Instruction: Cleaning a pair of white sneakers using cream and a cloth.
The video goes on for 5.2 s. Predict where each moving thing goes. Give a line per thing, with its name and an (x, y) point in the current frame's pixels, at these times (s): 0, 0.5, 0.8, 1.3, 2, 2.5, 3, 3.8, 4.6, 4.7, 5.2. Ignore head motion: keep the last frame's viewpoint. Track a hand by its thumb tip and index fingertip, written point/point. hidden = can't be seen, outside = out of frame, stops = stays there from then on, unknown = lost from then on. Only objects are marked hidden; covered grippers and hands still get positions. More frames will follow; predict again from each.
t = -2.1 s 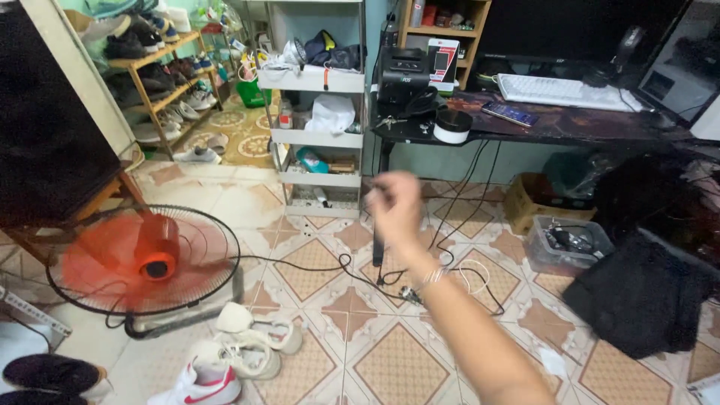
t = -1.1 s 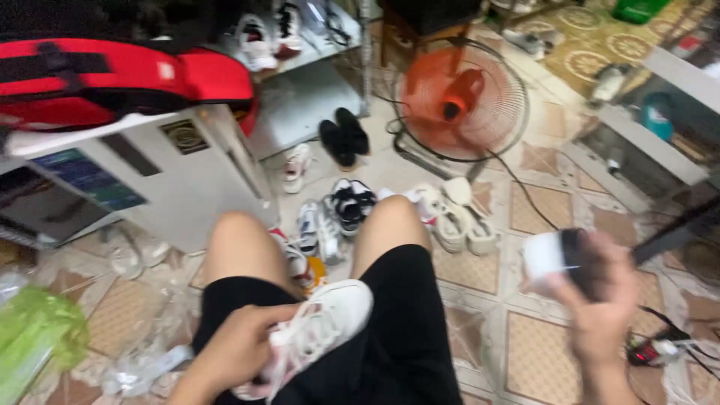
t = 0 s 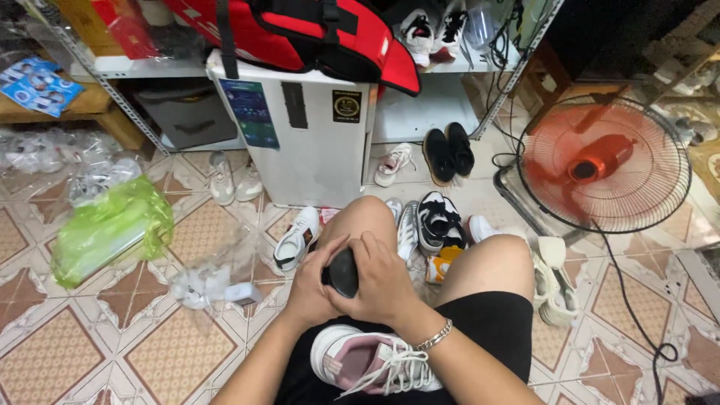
round jar of white cream: (342, 276) (344, 292) (342, 291) (340, 290) (349, 285) (359, 285) (342, 282) (352, 280) (347, 289) stops
black screw lid: (341, 272) (349, 291) (351, 286) (356, 278) (509, 297) (516, 292) stops
white inner seal disc: hidden hidden hidden (340, 291) (339, 284) (357, 282) (342, 278) (350, 276) (349, 287) (350, 290) (343, 288)
left hand: (353, 292)/(341, 235) (351, 319)/(357, 251) (348, 319)/(350, 247) (349, 318)/(351, 251) (351, 316)/(348, 258) (364, 311)/(351, 258) (356, 306)/(346, 262) (349, 294)/(347, 258) (370, 312)/(342, 256) (367, 314)/(343, 256) (363, 315)/(339, 262)
right hand: (328, 288)/(349, 247) (365, 314)/(325, 287) (361, 306)/(343, 307) (366, 316)/(327, 273) (478, 308)/(538, 281) (454, 291)/(472, 275) (330, 299)/(337, 294) (342, 307)/(346, 298) (347, 266)/(346, 256) (345, 262)/(345, 255) (342, 264)/(334, 248)

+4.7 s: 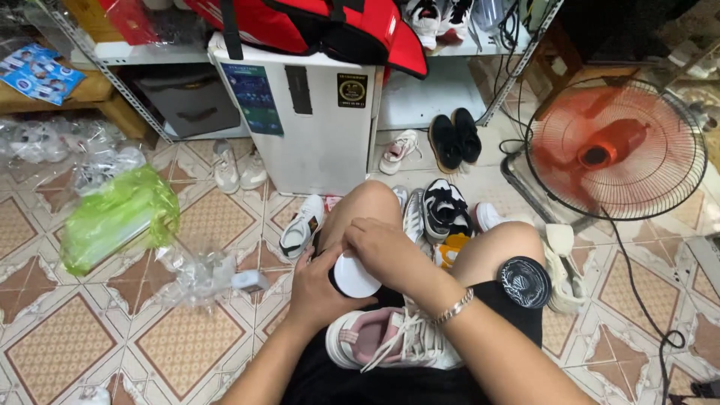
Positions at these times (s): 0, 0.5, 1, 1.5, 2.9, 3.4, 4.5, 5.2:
white sneaker with pink stripes: (391, 340) (391, 340) (391, 340) (391, 340) (391, 340) (391, 340) (391, 340) (410, 331)
round jar of white cream: (354, 277) (347, 274) (351, 270) (351, 264) (348, 248) (347, 249) (352, 243) (352, 243)
white inner seal disc: (356, 275) (346, 273) (380, 255) (525, 274) (522, 281) (514, 278) stops
left hand: (372, 299)/(348, 242) (368, 300)/(345, 247) (367, 299)/(348, 245) (365, 294)/(343, 231) (362, 282)/(327, 210) (360, 280)/(325, 212) (329, 306)/(328, 301) (388, 375)/(379, 335)
right hand: (351, 247)/(350, 240) (348, 248)/(339, 233) (395, 241)/(400, 230) (553, 265)/(558, 266) (553, 285)/(561, 289) (530, 305)/(533, 305) (380, 257)/(350, 239) (419, 259)/(435, 261)

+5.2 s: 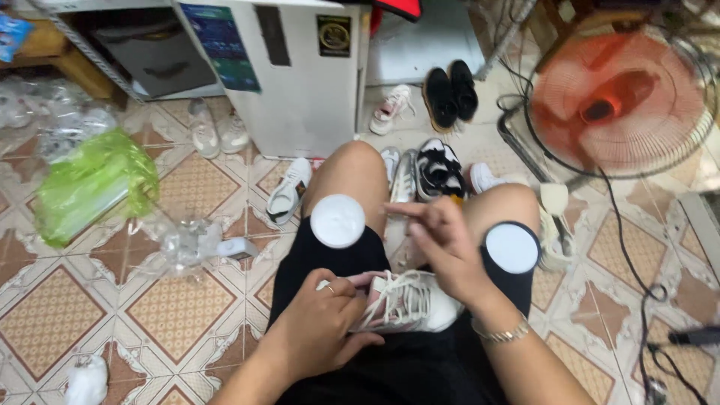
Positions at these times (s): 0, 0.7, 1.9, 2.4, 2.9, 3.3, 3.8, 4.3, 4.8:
white sneaker with pink stripes: (399, 301) (412, 291) (417, 311) (425, 315) (435, 311) (437, 319) (424, 319) (418, 313) (404, 310)
left hand: (377, 347)/(367, 309) (390, 310)/(386, 291) (408, 307)/(387, 315) (414, 314)/(389, 322) (419, 337)/(409, 321) (421, 354)/(415, 334) (406, 340)/(400, 326) (399, 318)/(388, 319) (394, 298)/(374, 312)
right hand: (409, 229)/(425, 231) (499, 315)/(520, 335) (451, 353)/(447, 324) (463, 349)/(455, 320) (466, 320)/(457, 293) (467, 323)/(456, 290) (480, 338)/(468, 314) (471, 345)/(469, 302) (436, 351)/(427, 309)

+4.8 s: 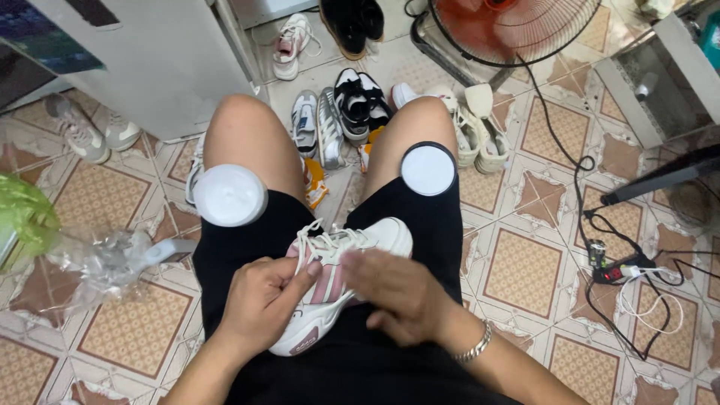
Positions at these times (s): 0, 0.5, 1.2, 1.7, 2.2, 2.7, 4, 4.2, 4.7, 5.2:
white sneaker with pink stripes: (332, 279) (330, 294) (99, 316) (112, 305) (145, 281) (148, 288) (157, 286) (177, 292) (239, 305) (242, 340)
left hand: (317, 270)/(303, 290) (291, 285)/(279, 311) (14, 391)/(53, 346) (9, 377)/(89, 354) (56, 359)/(128, 369) (74, 360)/(130, 378) (88, 368)/(131, 344) (97, 378)/(132, 342) (145, 370)/(170, 339) outside/(191, 380)
right hand: (369, 312)/(353, 271) (393, 336)/(375, 300) (224, 252)/(207, 204) (210, 268)/(210, 231) outside/(118, 369) outside/(107, 337) (184, 388)/(171, 281) (163, 369)/(159, 248) (242, 278)/(228, 209) (266, 206)/(257, 189)

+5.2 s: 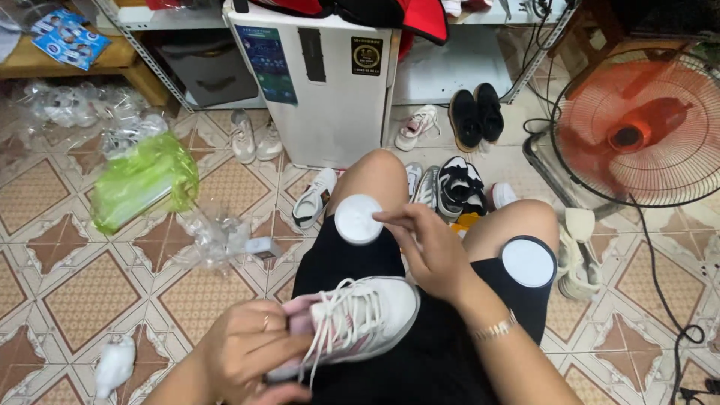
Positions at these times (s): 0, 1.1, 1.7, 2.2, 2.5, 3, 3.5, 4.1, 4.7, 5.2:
white sneaker with pink stripes: (349, 324) (341, 316) (321, 308) (318, 306) (318, 306) (286, 295) (309, 293) (307, 292) (338, 303) (362, 318)
left hand: (305, 387)/(303, 336) (341, 358)/(349, 330) (327, 366)/(334, 343) (321, 364)/(329, 343) (319, 358)/(324, 338) (285, 333)/(284, 321) (298, 325)/(296, 291) (296, 362)/(312, 326) (324, 384)/(344, 346) (345, 379)/(352, 365)
right hand: (396, 229)/(394, 215) (419, 242)/(426, 234) (400, 357)/(397, 360) (394, 355)/(368, 339) (399, 359)/(376, 345) (366, 246)/(363, 218) (355, 250)/(350, 219) (333, 314)/(341, 294) (358, 337)/(334, 270) (380, 336)/(344, 278)

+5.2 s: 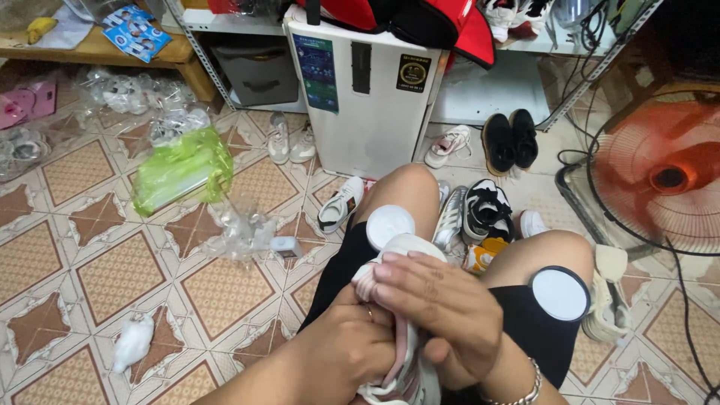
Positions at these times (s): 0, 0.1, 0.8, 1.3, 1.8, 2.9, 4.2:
white sneaker with pink stripes: (403, 326) (399, 314) (370, 313) (368, 311) (366, 318) (362, 312) (320, 335)
left hand: (382, 384)/(390, 372) (379, 384)/(387, 366) (346, 380)/(358, 348) (293, 323)/(362, 330) (322, 307)/(358, 330) (322, 327)/(350, 342) (279, 355)/(277, 343)
right hand: (443, 346)/(399, 284) (457, 349)/(406, 301) (421, 358)/(388, 311) (404, 400)/(365, 367) (405, 398)/(367, 355) outside/(348, 367) (392, 262)/(397, 234)

